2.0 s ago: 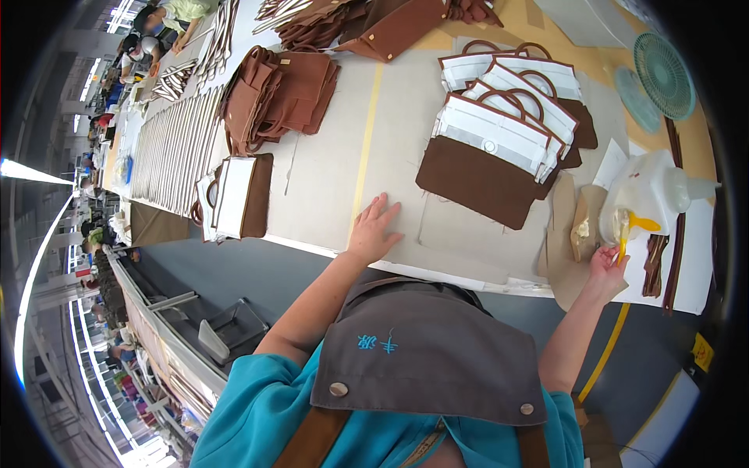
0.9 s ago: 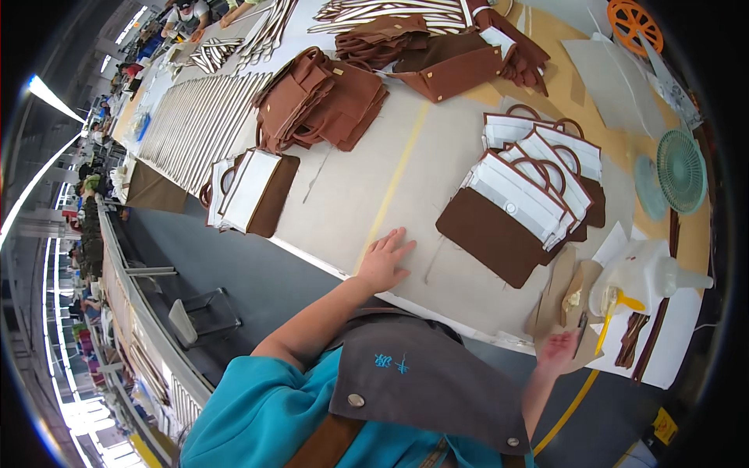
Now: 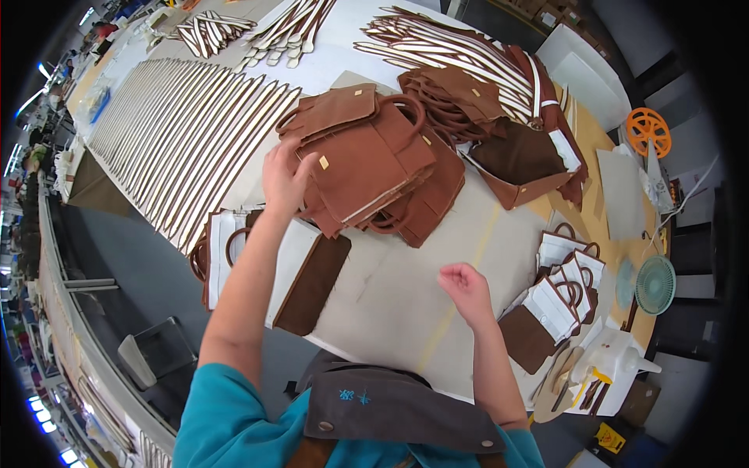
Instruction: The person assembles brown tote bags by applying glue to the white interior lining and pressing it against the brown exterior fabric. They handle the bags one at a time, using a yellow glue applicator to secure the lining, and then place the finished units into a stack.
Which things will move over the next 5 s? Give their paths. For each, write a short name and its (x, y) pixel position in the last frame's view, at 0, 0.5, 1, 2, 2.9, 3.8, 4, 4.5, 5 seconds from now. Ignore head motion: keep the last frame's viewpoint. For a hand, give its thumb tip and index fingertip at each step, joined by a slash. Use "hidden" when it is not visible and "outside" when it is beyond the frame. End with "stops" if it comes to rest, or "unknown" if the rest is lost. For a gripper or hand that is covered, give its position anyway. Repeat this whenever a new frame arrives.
brown tote bag with white lining: (331, 112) (321, 88) (410, 214) (423, 251) (440, 272) (453, 265) stops
left hand: (314, 157)/(295, 144) (287, 91)/(286, 90) (368, 251)/(393, 242) (392, 264)/(381, 284) (458, 248)/(448, 252) (461, 241)/(451, 252) (462, 240)/(455, 251) (458, 233)/(449, 244) (457, 231)/(445, 242)
right hand: (440, 279)/(444, 272) (370, 211)/(378, 163) (466, 241)/(458, 231) (406, 296)/(412, 282) (465, 256)/(463, 252) (482, 236)/(477, 224) (482, 232)/(476, 223) (471, 226)/(466, 216) (474, 226)/(468, 213)

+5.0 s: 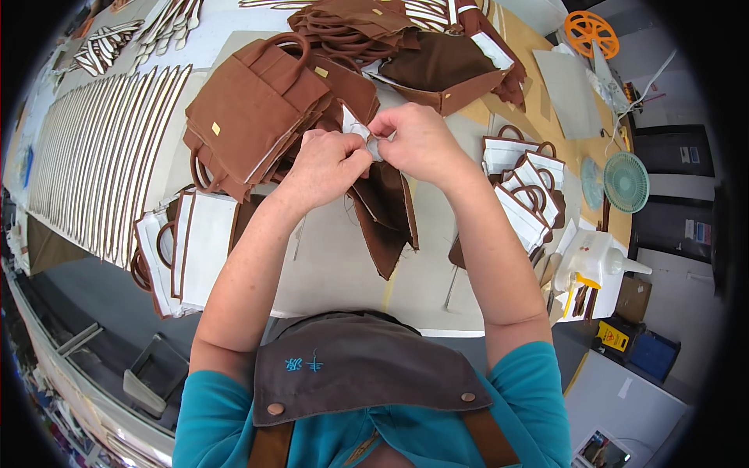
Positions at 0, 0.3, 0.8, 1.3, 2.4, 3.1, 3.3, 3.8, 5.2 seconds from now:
brown tote bag with white lining: (378, 191) (379, 190) (378, 187) (386, 183) (381, 198) (374, 201) (381, 206) (403, 204) (408, 202)
left hand: (362, 154)/(355, 171) (366, 156)/(358, 169) (376, 156)/(360, 143) (382, 162)/(368, 153) (385, 163)/(371, 162) (378, 169)/(363, 174) (389, 176)/(374, 179) (412, 177)/(403, 177) (417, 170)/(408, 166)
right hand: (384, 144)/(375, 132) (389, 150)/(387, 141) (393, 146)/(395, 145) (401, 143)/(398, 140) (400, 144)/(395, 142) (397, 154)/(393, 150) (404, 161)/(400, 159) (428, 170)/(420, 161) (565, 302)/(558, 301)

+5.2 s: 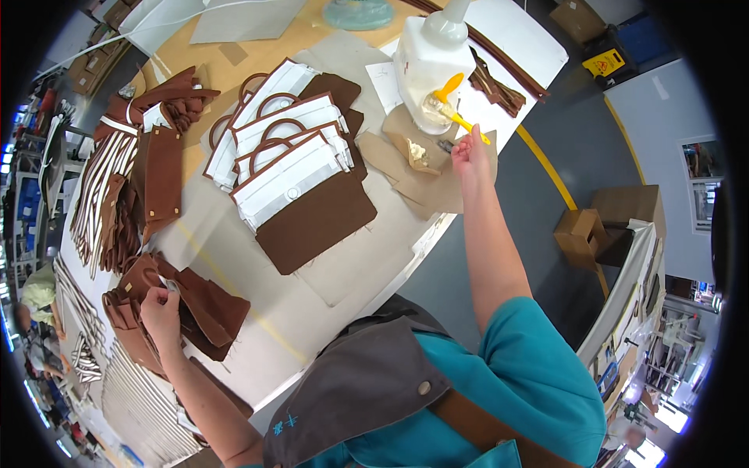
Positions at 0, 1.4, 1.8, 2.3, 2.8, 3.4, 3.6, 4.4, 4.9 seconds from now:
yellow glue brush: (459, 121) (142, 280) (159, 252) (154, 250) (147, 265) (164, 251) (162, 250) (163, 252) (136, 266)
left hand: (171, 293)/(169, 296) (184, 280)/(181, 283) (188, 274)/(187, 276) (195, 271)/(196, 270) (192, 270)/(194, 270) (184, 269)/(183, 268) (179, 269)/(178, 272) (183, 274)/(186, 278) (187, 271)/(190, 271)
right hand: (476, 126)/(468, 135) (179, 275)/(158, 256) (192, 260)/(167, 235) (167, 243)/(166, 231) (158, 253)/(170, 251) (187, 258)/(172, 235) (187, 252)/(169, 233) (187, 252)/(171, 236) (144, 253)/(161, 250)

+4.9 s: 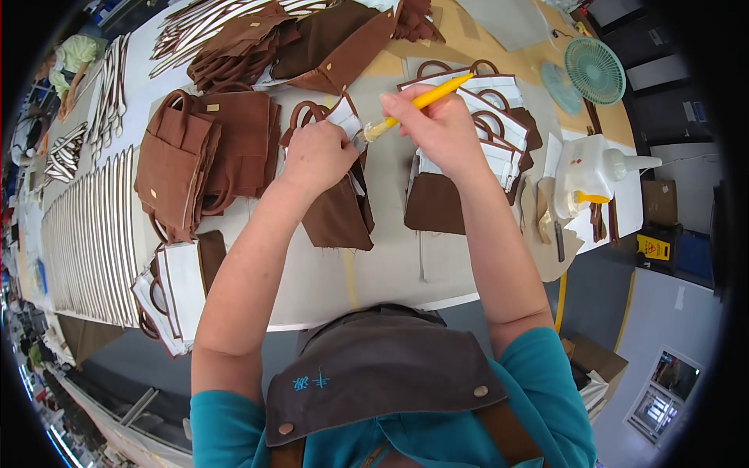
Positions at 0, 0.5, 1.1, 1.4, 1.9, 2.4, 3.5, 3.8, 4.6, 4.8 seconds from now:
yellow glue brush: (418, 105) (404, 97) (372, 100) (359, 103) (412, 104) (381, 110) (398, 83) (401, 96) (371, 128) (378, 117)
right hand: (385, 98)/(390, 112) (370, 92)/(379, 109) (345, 113)/(363, 121) (337, 122)/(357, 124) (374, 116)/(385, 118) (354, 126)/(367, 126) (364, 92)/(379, 104) (372, 95)/(381, 111) (349, 135)/(362, 133) (360, 125)/(370, 124)

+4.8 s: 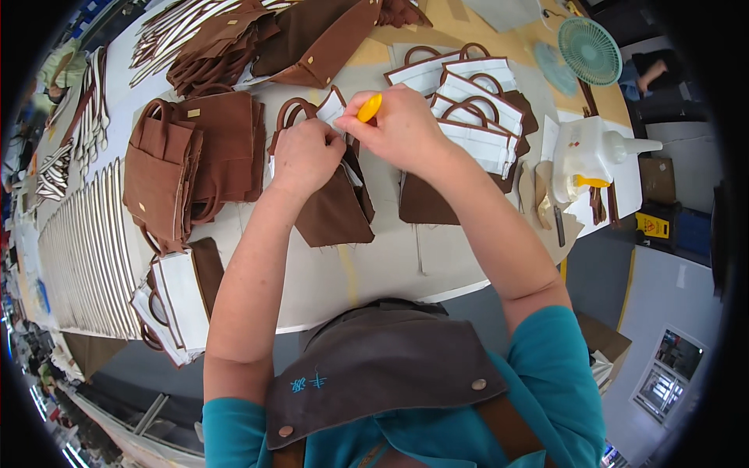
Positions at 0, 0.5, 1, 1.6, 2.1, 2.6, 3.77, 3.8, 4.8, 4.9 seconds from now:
yellow glue brush: (365, 113) (387, 125) (386, 135) (366, 130) (345, 142) (360, 137) (347, 117) (347, 116) (340, 120) (340, 119)
brown tote bag with white lining: (328, 178) (326, 183) (327, 188) (320, 191) (313, 198) (316, 191) (305, 182) stops
left hand: (338, 141)/(332, 147) (342, 157)/(338, 161) (312, 186)/(323, 158) (304, 191)/(308, 154) (304, 176)/(302, 155) (315, 154)/(320, 140) (319, 158)/(316, 161) stops
right hand: (346, 124)/(358, 122) (360, 146)/(376, 117) (369, 156)/(374, 125) (345, 168)/(351, 132) (325, 182)/(328, 147) (347, 164)/(343, 140) (334, 146)/(328, 118) (334, 147)/(328, 118) (328, 148)/(321, 120) (326, 148)/(321, 118)

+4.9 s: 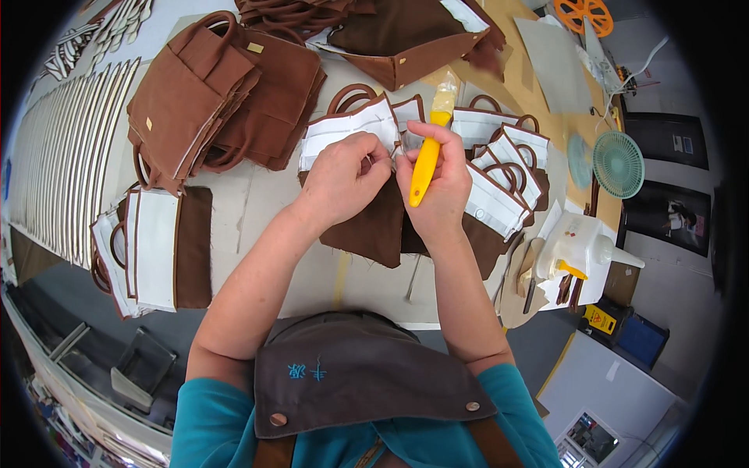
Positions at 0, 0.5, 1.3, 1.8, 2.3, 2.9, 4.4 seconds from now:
yellow glue brush: (433, 139) (434, 138) (374, 142) (422, 170) (401, 154) (440, 204) (360, 207)
brown tote bag with white lining: (359, 179) (358, 181) (341, 190) (349, 194) (336, 197) (313, 234) (329, 236)
left hand: (385, 162)/(379, 164) (390, 170)/(387, 169) (328, 153)/(318, 133) (326, 160)/(321, 157) (275, 173)/(279, 162) (253, 230)/(264, 215) (325, 238)/(314, 223)
right hand: (402, 156)/(417, 128) (401, 153)/(420, 127) (346, 177)/(357, 144) (362, 201)/(415, 157) (363, 192)/(389, 145) (406, 217)/(429, 198) (330, 231)/(345, 199)

